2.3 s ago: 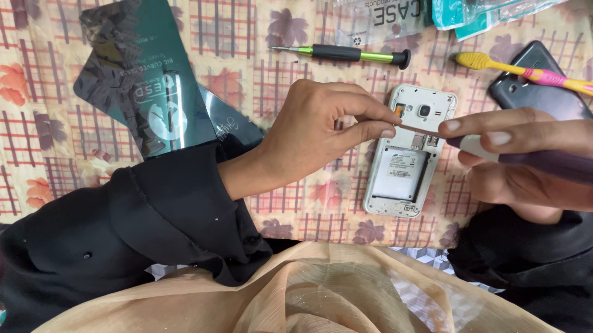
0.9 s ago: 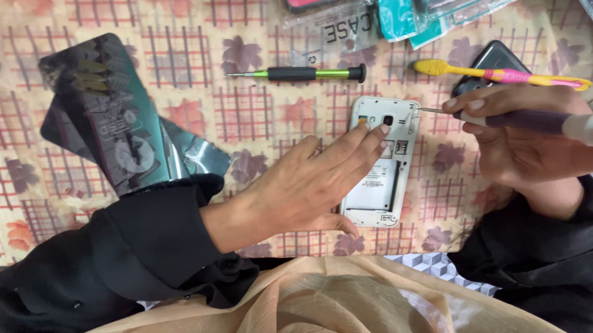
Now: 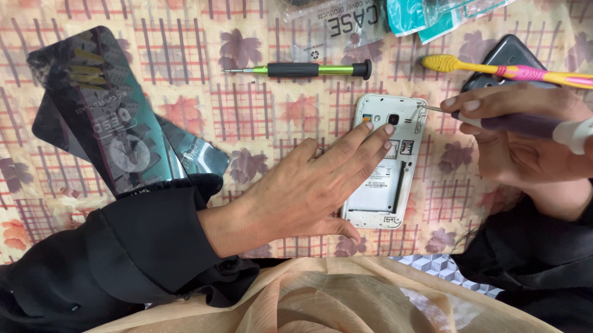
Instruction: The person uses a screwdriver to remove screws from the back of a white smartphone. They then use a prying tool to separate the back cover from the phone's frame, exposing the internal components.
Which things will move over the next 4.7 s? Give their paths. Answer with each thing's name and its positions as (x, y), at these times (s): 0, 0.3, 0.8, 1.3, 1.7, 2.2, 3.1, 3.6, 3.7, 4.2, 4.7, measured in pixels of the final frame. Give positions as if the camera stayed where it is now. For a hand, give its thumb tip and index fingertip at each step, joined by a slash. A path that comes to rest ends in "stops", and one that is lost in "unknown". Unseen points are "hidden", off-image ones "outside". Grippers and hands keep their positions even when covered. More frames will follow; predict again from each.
purple and white screwdriver: (511, 123) (512, 127) (506, 128) (516, 115) (502, 125) (516, 116) (520, 126) (543, 104) (541, 121) (528, 92) (536, 94)
left hand: (359, 237)/(376, 143) (358, 236)/(376, 142) (359, 239)/(376, 142) (367, 206)/(376, 139) (325, 101)/(344, 93) (340, 87)/(348, 86) (384, 125)/(385, 111) (387, 126)/(399, 108) (386, 124)/(402, 104) (382, 136)/(405, 107) (393, 137)/(409, 112)
right hand: (480, 109)/(472, 114) (480, 112)/(482, 111) (472, 121)/(570, 133) (473, 107)/(581, 99) (453, 123)/(504, 99) (468, 127)/(577, 105) (472, 123)/(567, 87) (484, 111)/outside (491, 124)/outside (483, 106)/outside (482, 105)/outside

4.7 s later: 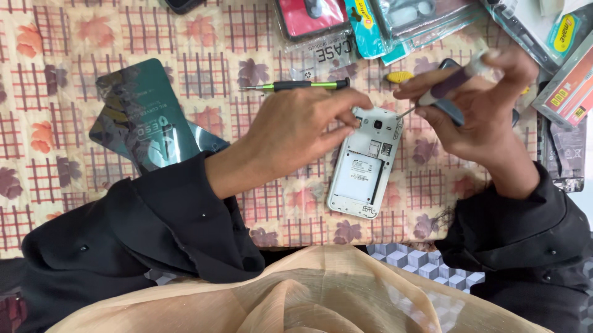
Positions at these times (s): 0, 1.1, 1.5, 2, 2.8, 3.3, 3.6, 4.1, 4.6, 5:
purple and white screwdriver: (445, 86) (424, 91) (425, 110) (446, 95) (466, 159) (465, 154) (445, 130) (437, 131) (415, 133) (412, 120)
white smartphone: (365, 162) (360, 155) (360, 155) (359, 155) (352, 153) stops
left hand: (355, 128)/(365, 107) (332, 165)/(341, 162) (336, 162)/(345, 159) (351, 152)/(368, 138) (359, 146)/(379, 94) (363, 149)/(369, 79) (354, 123)/(346, 75) (350, 122)/(345, 73) (356, 119)/(350, 71) (304, 128)/(308, 125)
right hand: (417, 101)/(473, 62) (390, 110)/(456, 78) (396, 110)/(443, 95) (417, 102)/(479, 88) (423, 163)/(427, 146) (427, 143)/(434, 128) (421, 138)/(428, 113) (413, 137)/(426, 109) (390, 132)/(399, 103) (382, 141)/(430, 105)

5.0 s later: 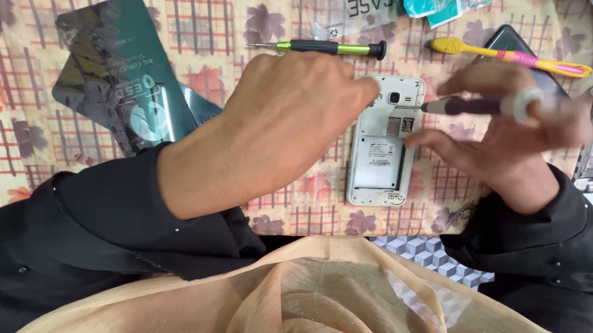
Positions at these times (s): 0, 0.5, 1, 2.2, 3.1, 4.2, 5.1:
purple and white screwdriver: (469, 106) (470, 98) (534, 66) (509, 66) (494, 80) (377, 27) (404, 58)
green and black screwdriver: (318, 46) (318, 46) (318, 46) (318, 46) (318, 46) (318, 46) (522, 68)
left hand: (330, 106)/(335, 102) (317, 117)/(324, 118) (354, 111)/(358, 117) (361, 127)/(372, 118) (360, 126)/(376, 115) (369, 129)/(379, 118) (367, 131)/(374, 121)
right hand: (419, 127)/(509, 91) (438, 101)/(510, 52) (476, 69)/(503, 50) (454, 82)/(547, 35) (457, 89)/(490, 57) (381, 57)/(383, 41) (576, 66)/(547, 68)

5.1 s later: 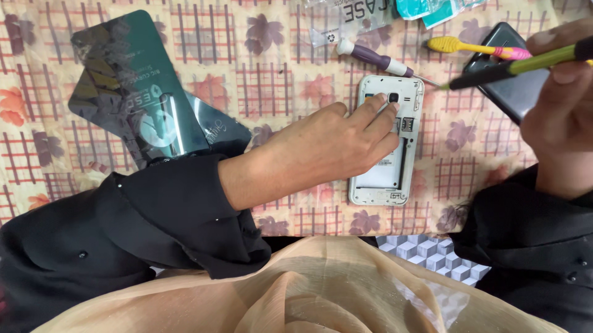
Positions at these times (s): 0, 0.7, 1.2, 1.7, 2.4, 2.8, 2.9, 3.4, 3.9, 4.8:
purple and white screwdriver: (385, 63) (385, 63) (385, 63) (385, 63) (385, 63) (385, 63) (385, 63) (385, 63) (385, 63) (373, 80)
green and black screwdriver: (514, 68) (496, 63) (483, 72) (482, 61) (486, 77) (491, 79) (495, 61) (492, 82) (513, 92) (437, 77)
left hand: (363, 135)/(369, 126) (361, 132)/(369, 126) (361, 132)/(370, 123) (363, 132)/(369, 122) (361, 133)/(365, 126) (364, 130)/(374, 121) (358, 122)/(369, 117) (358, 120)/(370, 116) (378, 93)/(379, 85) (362, 79)/(366, 60)
right hand: (571, 64)/(543, 67) (532, 67)/(559, 38) (452, 83)/(513, 40) (428, 87)/(528, 22) (445, 89)/(512, 47) (446, 87)/(532, 45) (449, 88)/(549, 37) (444, 93)/(545, 64) (454, 89)/(592, 70) (402, 80)/(404, 60)

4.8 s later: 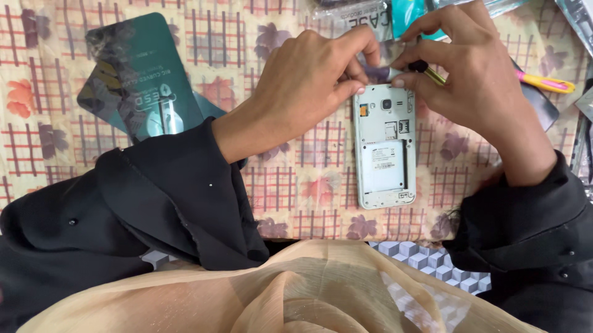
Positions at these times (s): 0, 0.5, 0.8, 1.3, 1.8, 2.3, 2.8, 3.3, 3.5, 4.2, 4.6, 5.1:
purple and white screwdriver: (380, 73) (441, 38) (530, 25) (502, 73) (500, 101) (495, 118) (480, 92) (439, 73) (440, 73) (435, 70) (459, 71) (460, 75)
green and black screwdriver: (435, 78) (487, 64) (416, 75) stops
left hand: (367, 78)/(371, 59) (381, 92)/(370, 76) (375, 88)/(370, 81) (385, 101)/(383, 76) (389, 103)/(388, 78) (390, 104)/(384, 83) (383, 72)/(380, 43) (370, 112)/(381, 64) (369, 111)/(379, 64) (370, 113)/(379, 61) (367, 91)/(371, 84) (373, 106)/(368, 93)
right hand: (402, 82)/(405, 63) (455, 42)/(482, 11) (496, 16)/(529, 5) (479, 82)/(583, 54) (481, 104)/(554, 73) (469, 110)/(481, 104) (454, 98)/(521, 92) (429, 88)/(523, 74) (430, 87)/(525, 75) (424, 84)/(518, 72) (447, 77)/(532, 49) (450, 84)/(546, 58)

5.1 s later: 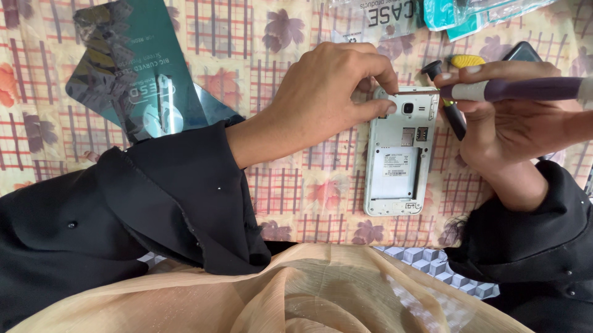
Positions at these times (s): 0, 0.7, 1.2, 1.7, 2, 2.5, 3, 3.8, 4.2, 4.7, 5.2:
purple and white screwdriver: (500, 90) (498, 103) (489, 110) (485, 118) (481, 120) (473, 124) (468, 122) (470, 99) (468, 101) (464, 100) (454, 90)
left hand: (389, 109)/(384, 96) (386, 102)/(382, 98) (385, 105)/(382, 96) (386, 104)/(383, 97) (386, 104)/(381, 98) (387, 106)/(378, 98) (389, 110)/(376, 97) (388, 109)/(400, 60) (390, 108)/(404, 58) (391, 109)/(402, 63) (393, 109)/(402, 66)
right hand: (474, 90)/(591, 72) (469, 102)/(591, 95) (454, 113)/(467, 96) (450, 119)/(465, 97) (452, 121)/(466, 97) (441, 138)/(454, 110) (443, 128)/(460, 108) (440, 93)/(479, 77) (443, 94)/(545, 106) (439, 96)/(540, 110) (423, 90)/(509, 71)

